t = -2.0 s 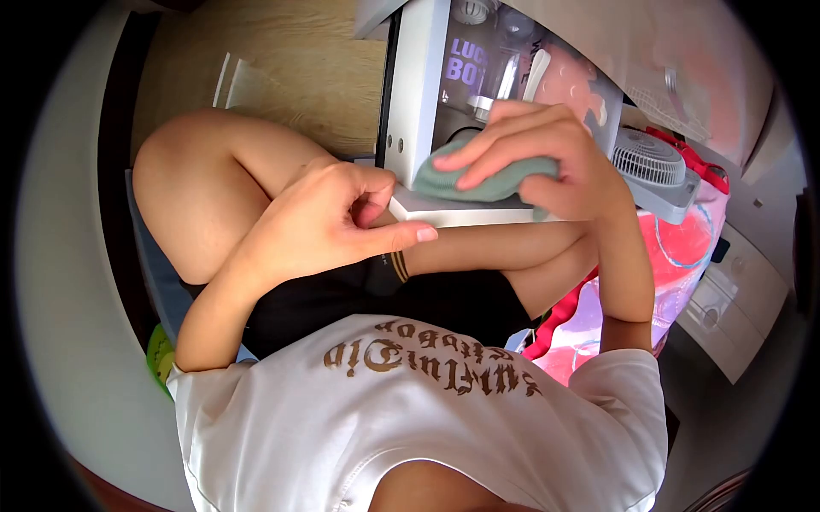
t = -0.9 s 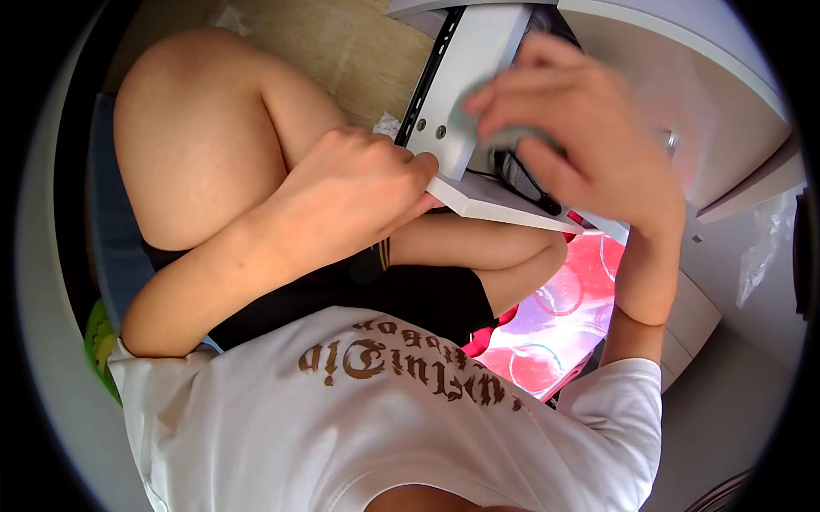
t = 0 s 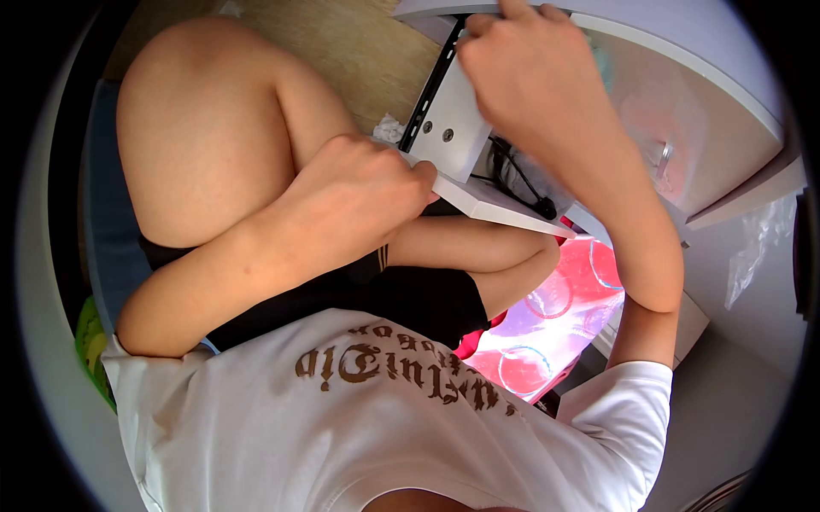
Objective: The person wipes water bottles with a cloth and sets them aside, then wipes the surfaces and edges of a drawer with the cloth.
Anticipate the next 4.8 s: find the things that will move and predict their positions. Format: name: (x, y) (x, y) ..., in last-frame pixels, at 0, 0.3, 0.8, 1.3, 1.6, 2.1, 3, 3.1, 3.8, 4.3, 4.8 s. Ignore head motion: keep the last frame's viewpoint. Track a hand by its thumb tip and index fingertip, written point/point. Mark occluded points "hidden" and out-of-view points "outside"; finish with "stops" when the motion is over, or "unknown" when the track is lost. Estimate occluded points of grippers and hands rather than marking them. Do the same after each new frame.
green cleaning cloth: (598, 61) (438, 96) (596, 85) (482, 56) (490, 137) (496, 150) (513, 175) (516, 172) (522, 193) (545, 197) (529, 170)
left hand: (424, 200)/(393, 189) (421, 198)/(393, 186) (417, 209)/(434, 180) (429, 206)/(439, 183) (447, 212)/(451, 181) (445, 209)/(444, 182) (425, 205)/(433, 175) (422, 208)/(433, 178) (411, 211)/(422, 175) (407, 206)/(417, 175) (426, 231)/(451, 190)
right hand: (486, 92)/(476, 68) (486, 140)/(474, 128) (504, 106)/(501, 97) (511, 123)/(482, 79) (513, 181)/(481, 139) (513, 193)/(493, 148) (535, 128)/(512, 107) (533, 133)/(507, 116) (535, 163)/(499, 162) (550, 187)/(512, 173) (545, 125)/(509, 100)

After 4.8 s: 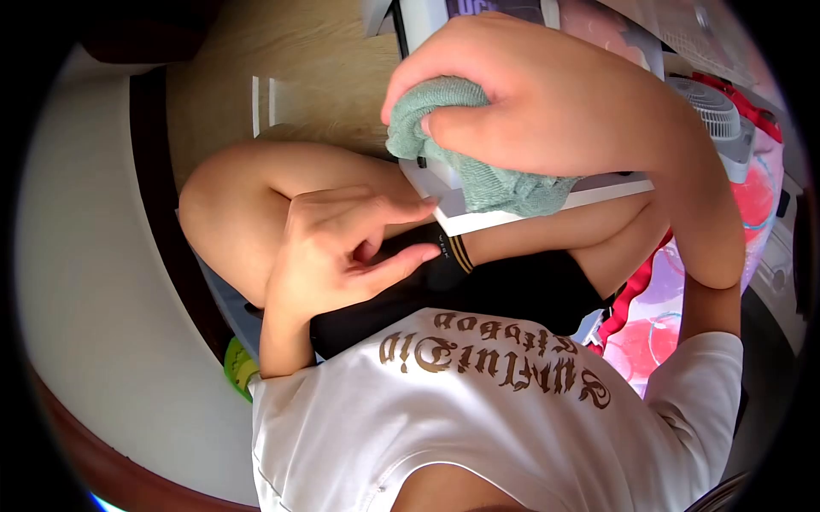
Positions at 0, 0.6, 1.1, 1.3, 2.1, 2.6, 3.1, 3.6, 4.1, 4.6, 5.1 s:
green cleaning cloth: (477, 160) (424, 139) (434, 160) (433, 170) (421, 209) (607, 193) (521, 198) (629, 148) (525, 152) (542, 165) (618, 173)
left hand: (420, 254)/(422, 211) (410, 250)/(416, 212) (417, 225)/(410, 223) (409, 226)/(393, 236) (424, 228)/(376, 221) (429, 224)/(435, 189) (433, 229)/(437, 195) (437, 234)/(440, 200) (432, 237)/(440, 200) (448, 239)/(441, 200) (441, 239)/(443, 199)
right hand: (450, 102)/(416, 93) (365, 142)/(381, 136) (365, 150)/(383, 141) (372, 157)/(386, 155) (411, 214)/(402, 214) (610, 173)/(574, 164) (522, 164)/(484, 164) (634, 130)/(597, 112) (514, 159)/(479, 127) (551, 165)/(515, 171) (635, 173)/(601, 159)

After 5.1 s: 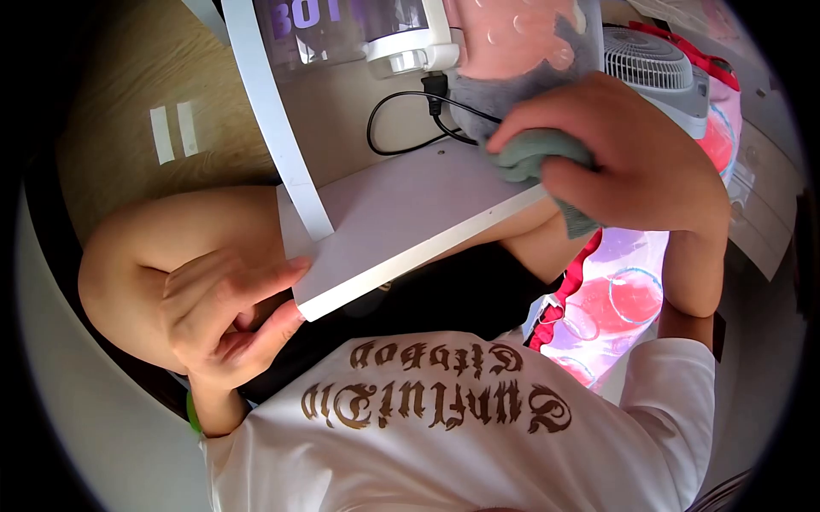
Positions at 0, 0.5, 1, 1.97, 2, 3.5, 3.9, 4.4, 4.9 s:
green cleaning cloth: (548, 166) (507, 177) (472, 174) (632, 196) (627, 198) (637, 125) (603, 126) (598, 134) (560, 133)
grey and pink plush hand warmer with black cord: (523, 49) (523, 49) (523, 49) (523, 49) (523, 49) (585, 65) (566, 41) (570, 38) (562, 44)
left hand: (311, 308)/(294, 266) (312, 307)/(294, 270) (313, 310)/(292, 268) (380, 177)/(444, 127) (416, 156)/(498, 111) (607, 55)/(614, 37) (584, 27)/(596, 12) (574, 25)/(591, 16) (568, 35)/(579, 20)
right hand: (574, 164)/(522, 148) (474, 140)/(458, 136) (455, 140)/(418, 137) (665, 174)/(635, 136) (659, 174)/(630, 139) (652, 125)/(617, 93) (598, 98)/(582, 93) (559, 109)/(526, 96) (496, 132)/(440, 105)

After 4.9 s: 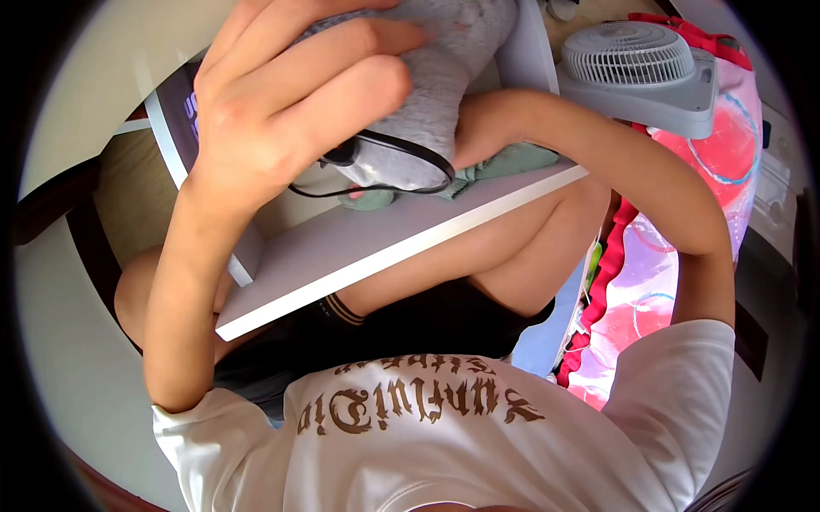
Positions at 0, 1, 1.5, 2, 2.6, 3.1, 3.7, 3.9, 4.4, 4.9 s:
green cleaning cloth: (480, 170) (472, 173) (621, 88) (605, 86) (586, 84) (592, 97) (608, 142) (593, 107) (552, 69) (535, 76)
grey and pink plush hand warmer with black cord: (416, 83) (413, 77) (431, 61) (430, 47) (464, 49) (456, 30) (457, 37) (453, 34) (457, 58) (468, 62)
left hand: (365, 91)/(340, 83) (333, 91)/(297, 88) (396, 117)/(420, 93) (417, 113)/(428, 103) (465, 184)/(513, 135) (537, 122)/(572, 97) (515, 103)/(531, 95) (522, 108)/(530, 94) (537, 91)/(526, 20) (556, 98)/(541, 26)
right hand: (387, 191)/(354, 166) (439, 182)/(407, 174) (546, 127)/(536, 118) (557, 122)/(549, 117) (598, 95)/(565, 76) (601, 94)/(577, 68) (614, 138)/(601, 139) (599, 104)/(588, 75) (560, 64)/(549, 28) (546, 64)/(526, 39)

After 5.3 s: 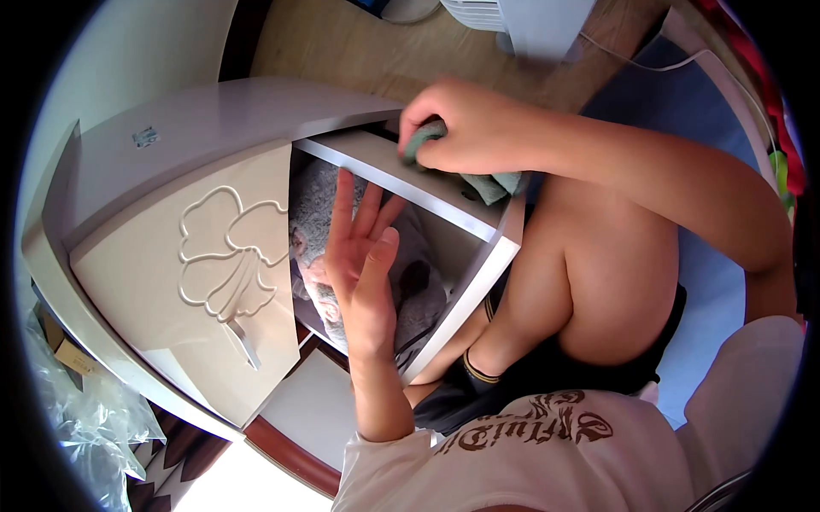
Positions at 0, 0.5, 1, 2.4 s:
green cleaning cloth: (461, 160) (515, 176) (502, 168) (513, 314)
grey and pink plush hand warmer with black cord: (361, 256) (370, 259) (372, 259) (343, 309)
left hand: (395, 232)/(350, 173) (380, 219)/(341, 171) (377, 219)/(344, 173) (429, 388)/(390, 337)
right hand: (428, 164)/(412, 168) (470, 158)/(464, 156) (474, 167)/(464, 173) (547, 298)/(438, 301)

